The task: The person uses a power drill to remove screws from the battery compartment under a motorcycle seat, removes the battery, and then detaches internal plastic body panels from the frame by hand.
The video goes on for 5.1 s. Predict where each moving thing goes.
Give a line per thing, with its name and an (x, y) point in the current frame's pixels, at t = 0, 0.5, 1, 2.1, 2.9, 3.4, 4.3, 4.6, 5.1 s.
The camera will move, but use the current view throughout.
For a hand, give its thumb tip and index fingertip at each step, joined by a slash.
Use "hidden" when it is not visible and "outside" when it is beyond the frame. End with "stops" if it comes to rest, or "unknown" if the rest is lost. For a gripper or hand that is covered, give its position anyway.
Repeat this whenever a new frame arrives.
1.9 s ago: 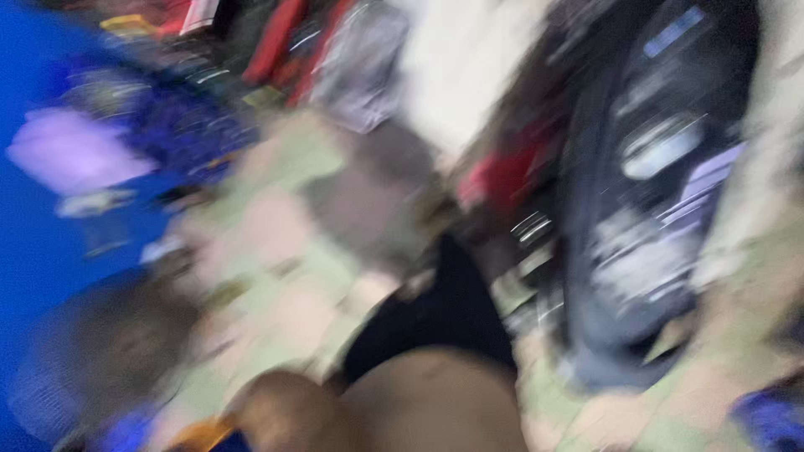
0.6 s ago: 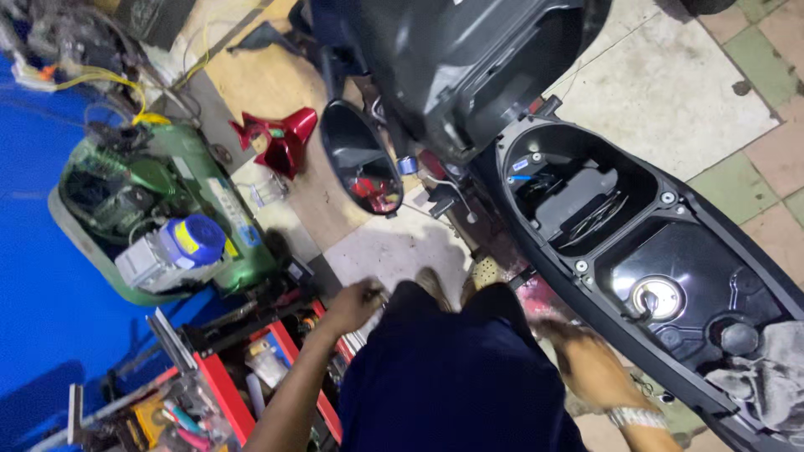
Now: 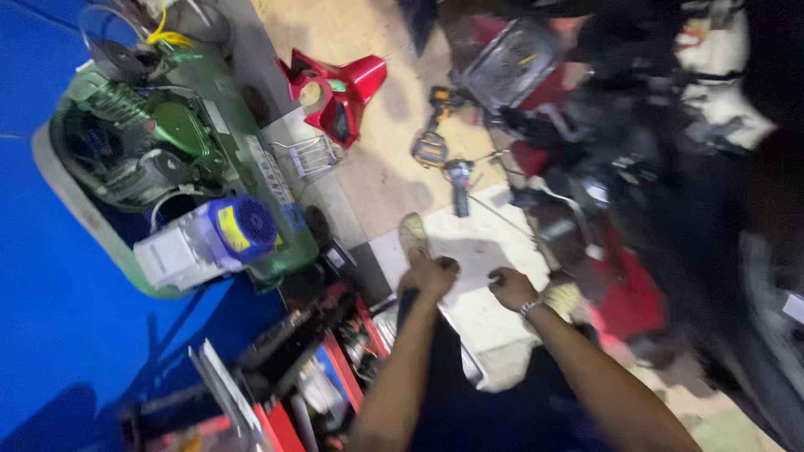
red and grey cordless drill: (459, 176) (458, 174) (473, 221) outside outside outside outside outside outside
left hand: (456, 266)/(447, 261) (438, 244)/(435, 237) (443, 277)/(440, 271) outside (765, 361)/(749, 367) (767, 360)/(747, 365) (748, 353)/(739, 361) (779, 354)/(760, 352) (773, 351)/(779, 336)
right hand: (490, 286)/(490, 276) (454, 206)/(479, 193) (482, 262)/(491, 255) outside outside outside outside outside outside

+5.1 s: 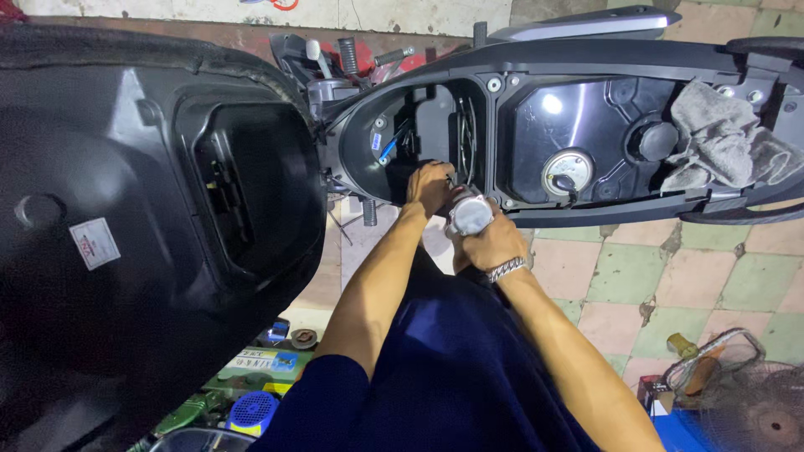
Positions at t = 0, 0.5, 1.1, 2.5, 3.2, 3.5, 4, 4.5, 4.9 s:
red and grey cordless drill: (467, 211) (462, 209) (482, 225) (456, 117) (453, 116) (467, 118) (527, 160) (541, 200) (551, 215)
left hand: (455, 191)/(449, 179) (451, 185)/(452, 175) (453, 187)/(447, 170) (444, 106)/(441, 103) (446, 108)/(442, 109) (447, 113)/(442, 101) (394, 134)/(383, 134) (454, 154)/(406, 128) (428, 143)/(413, 129)
right hand: (459, 234)/(477, 201) (470, 237)/(485, 214) (493, 255)/(510, 206) (463, 144)/(476, 115) (458, 141)/(471, 109) (466, 145)/(479, 112) (501, 191)/(515, 172) (511, 226)/(526, 209) (519, 239)/(531, 224)

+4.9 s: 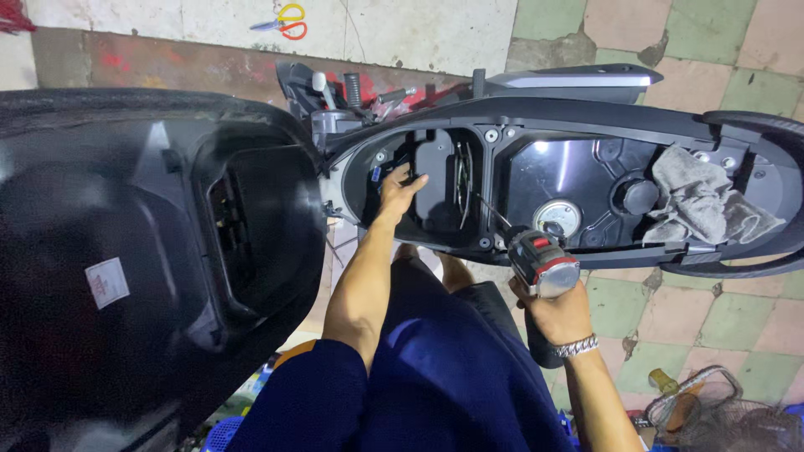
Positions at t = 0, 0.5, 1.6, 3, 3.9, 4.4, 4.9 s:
red and grey cordless drill: (543, 262) (545, 265) (646, 310) (634, 308) (578, 306) (507, 341) (502, 375)
black plastic battery cover: (433, 176) (437, 180) (571, 292) (553, 296) (474, 313) (401, 313) (384, 317)
bunch of thin pale wires: (462, 181) (462, 181) (462, 181) (390, 172) stops
left hand: (426, 179)/(412, 163) (444, 181)/(413, 166) (539, 275)/(547, 260) (399, 170)/(371, 160) (439, 350)/(456, 329) (382, 333)/(387, 331) (365, 341)/(351, 364)
right hand: (512, 284)/(523, 269) (511, 287)/(522, 272) (592, 314)/(589, 297) (581, 319)/(577, 302) (548, 334)/(546, 314) (499, 372)/(499, 352) (492, 401)/(490, 377)

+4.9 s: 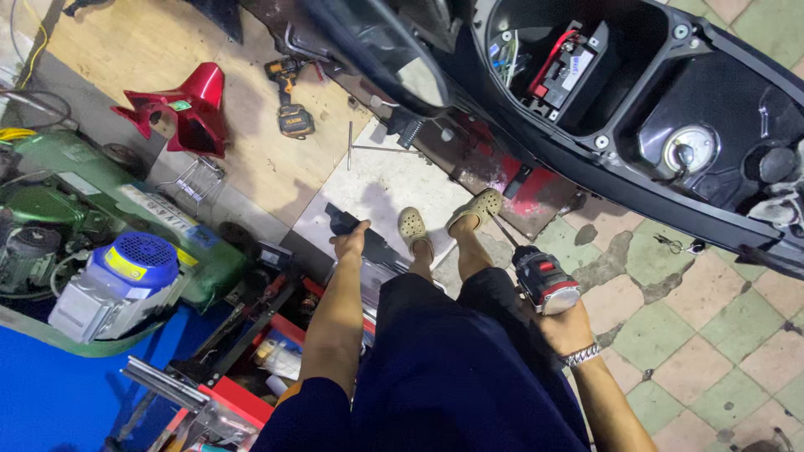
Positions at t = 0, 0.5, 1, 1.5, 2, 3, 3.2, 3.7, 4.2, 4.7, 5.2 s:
red and grey cordless drill: (545, 281) (537, 273) (540, 267) (560, 179) (594, 144) (717, 168) (732, 172) (714, 162) (719, 149) (724, 136) (731, 130)
black plastic battery cover: (364, 239) (356, 182) stops
black motorcycle battery: (565, 70) (565, 70) (565, 70) (565, 70) (565, 70) (572, 63) (564, 66) (570, 57) (578, 57) stops
left hand: (367, 222)/(332, 244) (393, 228)/(395, 231) (433, 260)/(424, 254) (573, 248)/(569, 212) (592, 176)/(588, 166) (568, 88)/(539, 59) (561, 90)/(535, 73) (571, 78)/(540, 56) (577, 95)/(543, 62) (577, 98)/(540, 64) (573, 96)/(544, 70)
right hand: (519, 305)/(527, 282) (512, 300)/(522, 275) (515, 291)/(524, 266) (568, 228)/(594, 166) (592, 189)/(611, 132) (673, 198)/(678, 176) (689, 201)/(692, 180) (678, 192)/(677, 177) (680, 177)/(681, 160) (687, 162)/(686, 148) (694, 158)/(696, 145)

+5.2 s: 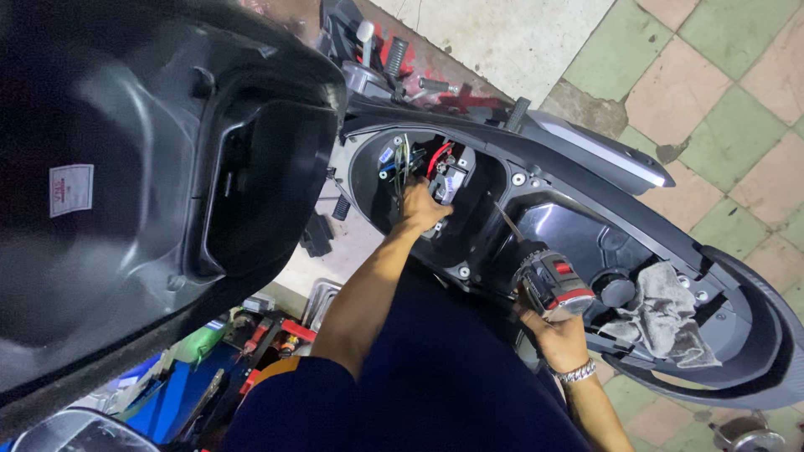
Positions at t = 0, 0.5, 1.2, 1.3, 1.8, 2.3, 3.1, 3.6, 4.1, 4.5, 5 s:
red and grey cordless drill: (553, 284) (556, 292) (524, 284) (519, 282) (516, 278) (549, 288) (511, 259) (495, 269) (500, 283) (504, 244) (505, 203)
black motorcycle battery: (446, 180) (444, 181) (446, 182) (443, 180) (427, 185) (455, 193) (423, 183) (419, 181) (427, 181) (427, 183) (421, 177)
left hand: (450, 209)/(425, 182) (458, 212)/(421, 180) (447, 209)/(417, 174) (437, 205)/(412, 171) (400, 207)/(420, 166) (455, 222)/(436, 178) (411, 177)/(400, 182) (425, 189)/(393, 154) (417, 213)/(395, 156) (429, 183)/(396, 150) (428, 182)/(389, 143)
right hand: (520, 311)/(526, 294) (524, 321)/(527, 303) (528, 311)/(537, 268) (525, 309)/(533, 270) (512, 304)/(520, 273) (515, 311)/(523, 290) (493, 293)/(497, 271) (469, 297)/(481, 276) (477, 309)/(488, 292) (483, 270)/(492, 258) (482, 229)/(490, 213)

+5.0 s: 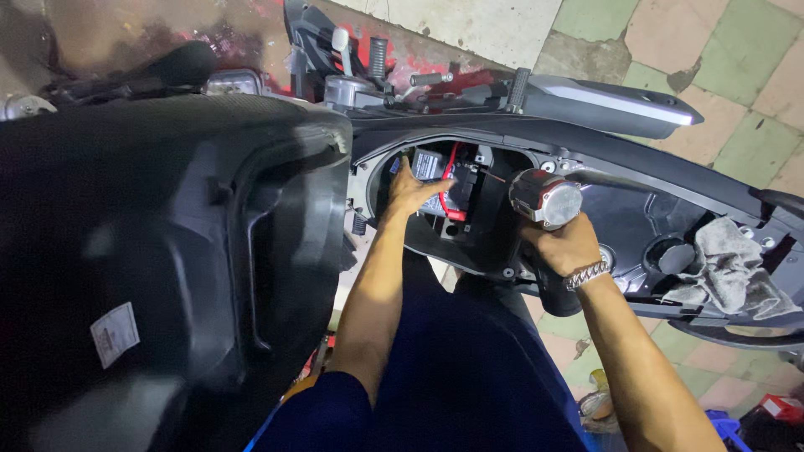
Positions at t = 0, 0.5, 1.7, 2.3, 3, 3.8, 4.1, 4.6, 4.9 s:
red and grey cordless drill: (544, 198) (523, 192) (515, 181) (523, 201) (506, 169) (481, 182) (471, 181) (450, 187) (469, 180)
black motorcycle battery: (442, 183) (444, 183) (445, 181) (445, 184) (447, 185) (453, 197) (453, 191) (445, 201) (444, 196)
left hand: (450, 187)/(399, 155) (452, 188)/(401, 154) (451, 189)/(401, 154) (452, 189)/(407, 150) (450, 186)/(405, 151) (467, 186)/(463, 167) (461, 184)/(461, 168) (449, 181)/(447, 161) (428, 178)/(426, 168)
right hand: (525, 231)/(529, 211) (516, 218)/(535, 196) (506, 205)/(544, 196) (538, 230)/(536, 190) (507, 213)/(524, 194) (485, 213)/(505, 182) (482, 210)/(499, 182) (495, 200)/(476, 163) (507, 217)/(504, 182)

